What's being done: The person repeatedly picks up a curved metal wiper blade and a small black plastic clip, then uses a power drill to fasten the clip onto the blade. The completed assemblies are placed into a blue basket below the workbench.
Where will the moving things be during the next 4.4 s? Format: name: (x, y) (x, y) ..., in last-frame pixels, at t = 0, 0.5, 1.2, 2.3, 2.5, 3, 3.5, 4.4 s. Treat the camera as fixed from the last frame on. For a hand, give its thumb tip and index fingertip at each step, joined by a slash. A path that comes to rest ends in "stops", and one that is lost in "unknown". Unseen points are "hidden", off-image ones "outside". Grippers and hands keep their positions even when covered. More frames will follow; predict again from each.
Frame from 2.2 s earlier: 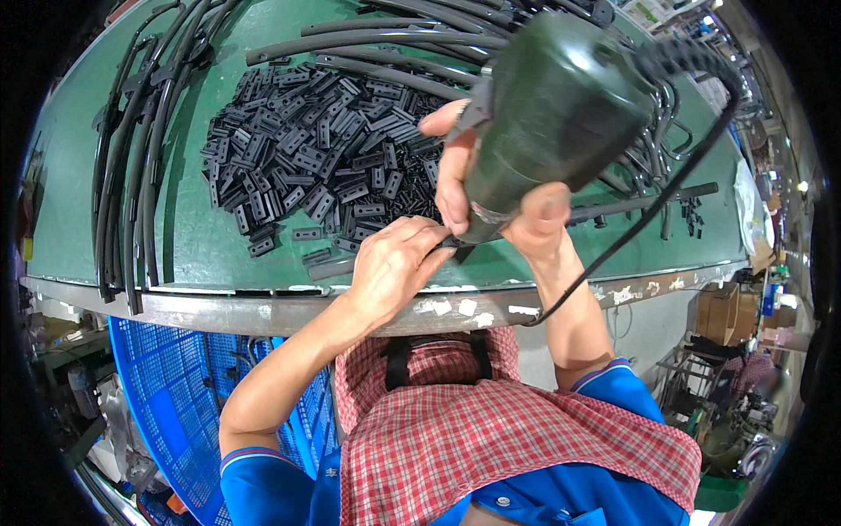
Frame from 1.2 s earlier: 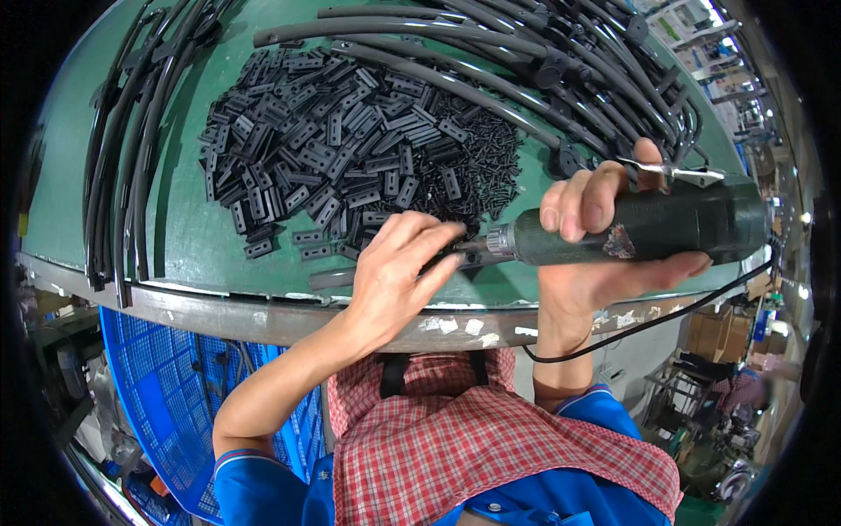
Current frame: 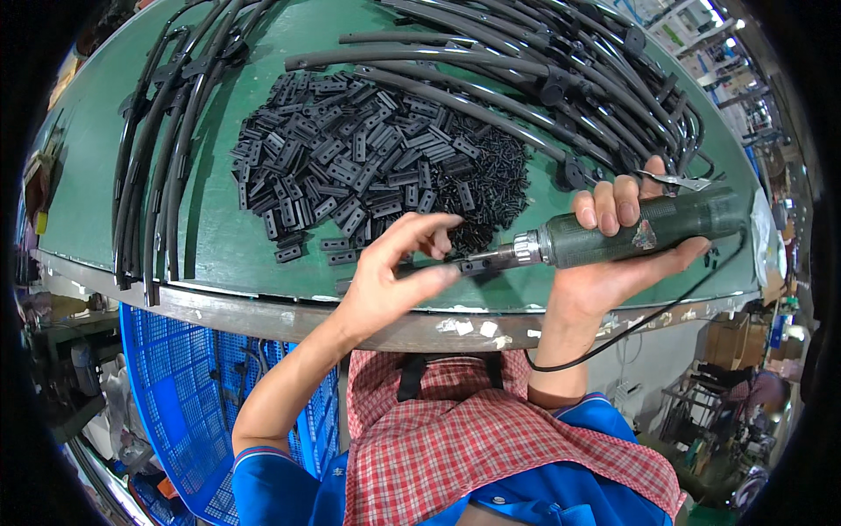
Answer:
green electric screwdriver: (631, 229) (601, 243) (604, 180) (592, 279) (589, 276) (664, 357) (610, 290) (644, 248)
curved dark metal tube: (506, 260) (498, 262) (545, 252) hidden hidden hidden hidden hidden
curved dark metal tube: (515, 131) (515, 131) (515, 131) (515, 131) (546, 143) (570, 282) (553, 262) (535, 264)
left hand: (452, 274)/(459, 229) (455, 285)/(455, 258) (453, 276)/(455, 251) (429, 111)/(434, 98) (472, 117)/(477, 104) (507, 301)/(472, 317) (490, 283)/(497, 257) (490, 262)/(492, 233)
right hand: (706, 256)/(655, 154) (670, 324)/(580, 143) (673, 221)/(555, 132) (628, 262)/(598, 243) (625, 260)/(594, 243) (683, 367)/(662, 353) (659, 286)/(597, 236) (709, 291)/(671, 178)

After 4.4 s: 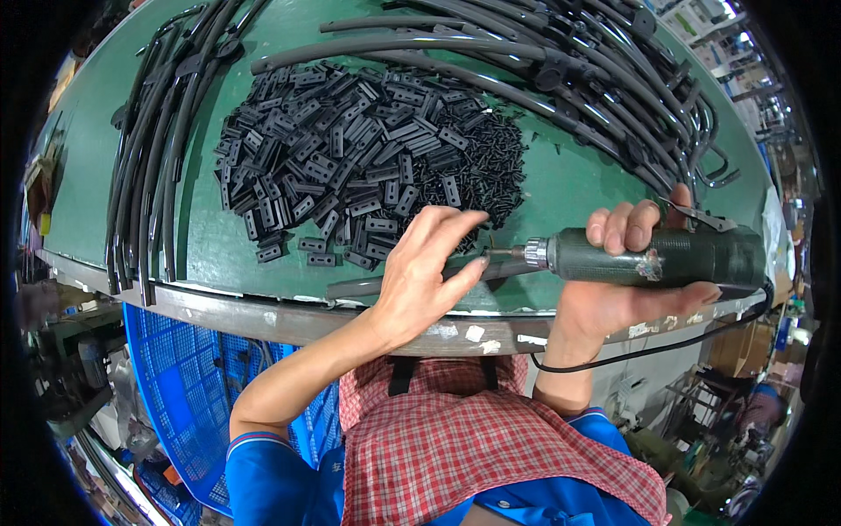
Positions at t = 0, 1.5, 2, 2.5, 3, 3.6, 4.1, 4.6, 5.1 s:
green electric screwdriver: (647, 258) (587, 270) (583, 271) (586, 270) (661, 305) (610, 305) (634, 287) (612, 225) (631, 257)
curved dark metal tube: (528, 266) (504, 262) (504, 262) (525, 260) (535, 260) (517, 265) (503, 270) (523, 268) (510, 271)
black plastic clip: hidden hidden (349, 252) (479, 275) (477, 276) (471, 276) stops
small black screw: (478, 252) (472, 314) (457, 330) (458, 336) hidden hidden hidden hidden hidden
left hand: (477, 263)/(480, 233) (353, 262)/(330, 261) (347, 256)/(337, 242) (452, 283)/(455, 262) (455, 289)/(458, 266) (457, 293)/(460, 275) (454, 291)/(457, 273) (453, 281)/(448, 262) (450, 269)/(455, 252)
right hand: (716, 313)/(682, 180) (649, 262)/(605, 220) (642, 259)/(593, 219) (641, 262)/(591, 223) (713, 376)/(699, 214) (632, 417)/(555, 216) (677, 378)/(575, 203) (665, 281)/(580, 136) (706, 325)/(658, 161)

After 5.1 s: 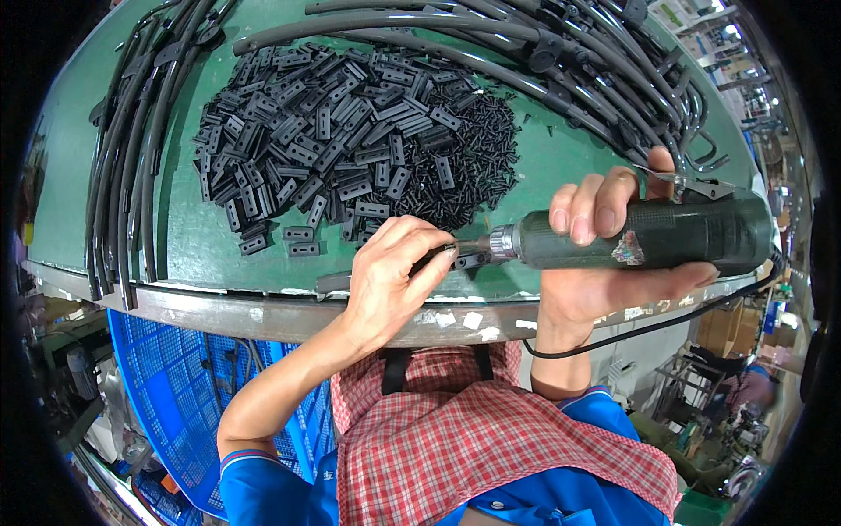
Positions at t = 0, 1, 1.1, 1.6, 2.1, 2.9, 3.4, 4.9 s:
green electric screwdriver: (637, 237) (639, 235) (633, 226) (654, 245) (613, 294) (620, 291) (618, 288) (645, 200)
curved dark metal tube: (506, 255) (490, 262) (487, 261) (513, 251) (477, 255) (229, 55) (190, 51) hidden
curved dark metal tube: (545, 95) (545, 95) (545, 95) (545, 95) (545, 95) (545, 95) (545, 95) (533, 246)
small black screw: (451, 245) (447, 258) (448, 262) hidden hidden hidden hidden hidden
left hand: (445, 255)/(450, 237) (442, 269)/(445, 233) (443, 275)/(451, 241) (452, 279)/(456, 228) (455, 277)/(455, 252) (170, 210)/(170, 179) (193, 72)/(200, 60) (494, 263)/(489, 237)
right hand: (713, 304)/(663, 140) (722, 286)/(655, 127) (722, 261)/(646, 125) (731, 296)/(667, 142) (636, 343)/(500, 178) (658, 291)/(631, 258) (650, 284)/(626, 253) (703, 236)/(642, 136)

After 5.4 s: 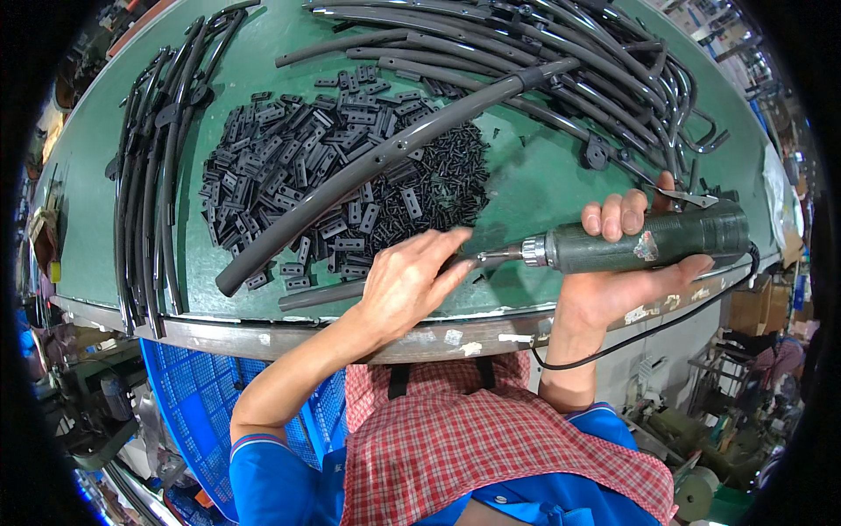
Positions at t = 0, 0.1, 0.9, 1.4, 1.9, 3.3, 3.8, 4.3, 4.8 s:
green electric screwdriver: (637, 239) (625, 236) (610, 231) (592, 221) (564, 240) (561, 249) (561, 247) (558, 251) (576, 246)
curved dark metal tube: (506, 255) (500, 255) (488, 256) stops
curved dark metal tube: (434, 128) (434, 128) (434, 128) (434, 128) (428, 58) stops
black plastic clip: hidden hidden hidden hidden hidden (354, 168) (475, 214) (389, 246) (402, 277)
small black screw: hidden hidden (442, 239) (439, 283) (437, 319) (441, 339) (449, 334) (447, 342) (448, 323)
left hand: (466, 263)/(468, 241) (464, 261)/(469, 236) (430, 231)/(451, 231) (425, 240)/(435, 219) (204, 85)/(241, 76) (357, 178)/(354, 159) (461, 211)/(481, 204) (388, 265)/(385, 237) (398, 291)/(394, 270)
right hand: (712, 278)/(665, 172) (705, 267)/(649, 166) (698, 275)/(648, 154) (650, 220)/(605, 169) (624, 225)/(568, 189) (618, 223)/(563, 193) (620, 220)/(563, 191) (618, 221)/(559, 193) (649, 225)/(576, 178)

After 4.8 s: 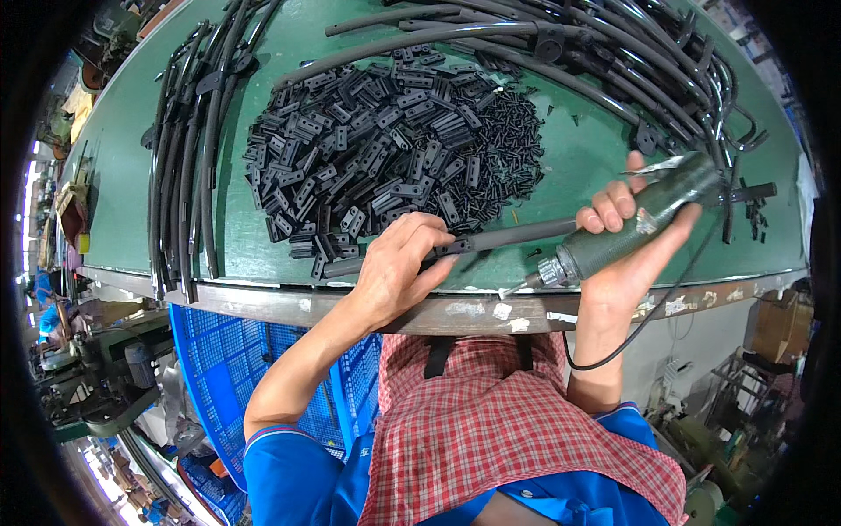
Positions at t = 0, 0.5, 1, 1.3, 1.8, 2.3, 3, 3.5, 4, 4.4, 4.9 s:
green electric screwdriver: (631, 224) (571, 236) (610, 231) (586, 244) (594, 246) (621, 227) (658, 222) (609, 254) (480, 245) (664, 261) (652, 279)
curved dark metal tube: (539, 231) (503, 239) (522, 237) (531, 235) (531, 235) (531, 235) (531, 235) (513, 241) (484, 248) (547, 229) (165, 118)
black plastic clip: (455, 246) (465, 246) (475, 245) (457, 236) (457, 236) (457, 236) (457, 236) (468, 249) (464, 251) (483, 247) hidden
small black screw: hidden hidden hidden hidden hidden hidden (479, 226) (427, 251) hidden hidden hidden
left hand: (449, 261)/(447, 237) (458, 264)/(455, 241) (468, 262)/(458, 244) (460, 199)/(473, 180) (533, 169)/(520, 165) (486, 212)/(506, 197) (465, 229)/(481, 209) (460, 265)/(459, 235) (460, 266)/(449, 250) (468, 269)/(464, 242) (174, 163)/(158, 159)
right hand: (700, 209)/(632, 156) (658, 381)/(546, 99) (699, 216)/(612, 143) (638, 218)/(564, 186) (654, 202)/(594, 200) (741, 270)/(713, 158) (742, 277)/(700, 135) (703, 371)/(620, 110) (526, 291)/(392, 149) (728, 269)/(671, 195) (694, 272)/(663, 237)

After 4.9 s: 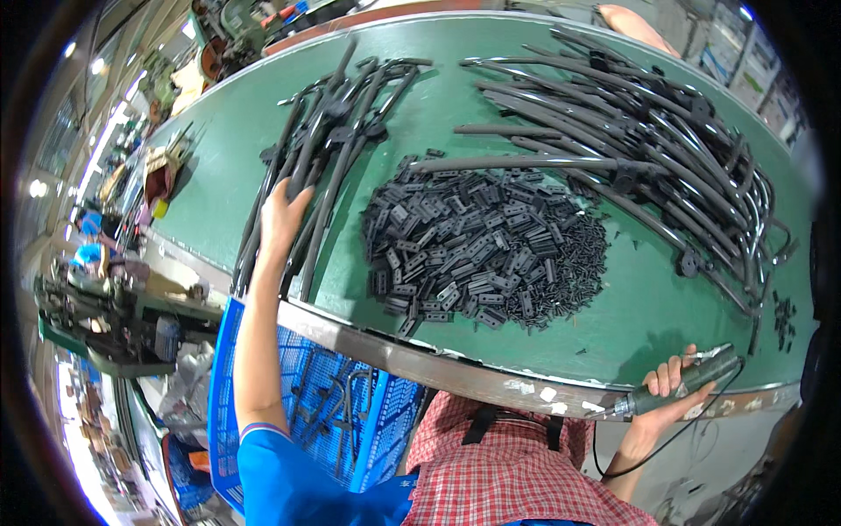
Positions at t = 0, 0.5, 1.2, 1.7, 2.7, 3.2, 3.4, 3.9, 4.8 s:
green electric screwdriver: (677, 384) (677, 377) (681, 400) (663, 352) (658, 357) (699, 334) (699, 330) (686, 335) (662, 346)
curved dark metal tube: (572, 163) (603, 164) (621, 308) (635, 332) (605, 332) stops
small black screw: hidden hidden hidden hidden hidden (572, 312) (573, 315) (578, 344) (548, 373)
left hand: (305, 189)/(288, 178) (542, 181)/(542, 156) (543, 285)/(535, 270) (592, 340)/(595, 323) (579, 289)/(575, 280) (563, 308)/(573, 304) (564, 308)/(575, 307) (547, 339)/(555, 317) (538, 354)/(544, 335)
right hand: (713, 378)/(692, 349) (708, 376)/(687, 349) (707, 405)/(696, 371) (704, 347)/(663, 303) (705, 349)/(662, 306) (745, 389)/(737, 266) (745, 380)/(734, 265) (733, 341)/(710, 288) (707, 342)/(676, 300)

